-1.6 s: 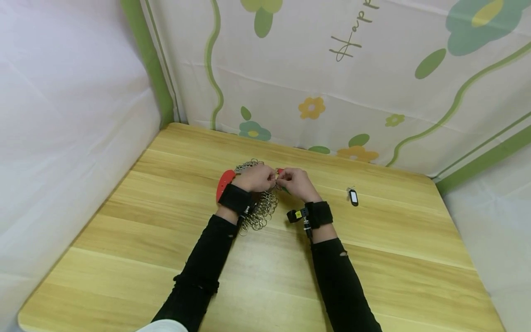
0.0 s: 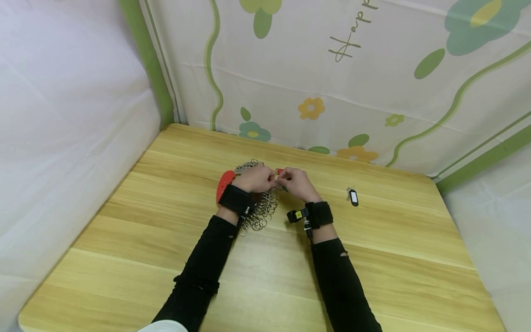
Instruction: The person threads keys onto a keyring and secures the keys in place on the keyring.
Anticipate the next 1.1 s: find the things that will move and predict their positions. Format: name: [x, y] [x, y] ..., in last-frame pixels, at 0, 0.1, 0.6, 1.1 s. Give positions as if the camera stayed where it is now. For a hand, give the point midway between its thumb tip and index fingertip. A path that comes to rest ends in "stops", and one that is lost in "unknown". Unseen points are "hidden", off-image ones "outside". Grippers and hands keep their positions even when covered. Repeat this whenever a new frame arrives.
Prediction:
right hand: [278, 181] [278, 181] [276, 186] [280, 194]

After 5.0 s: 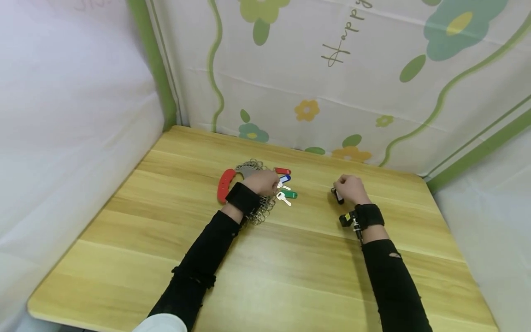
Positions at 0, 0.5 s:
key with black tag: [338, 195] [321, 181]
right hand: [338, 186] [322, 173]

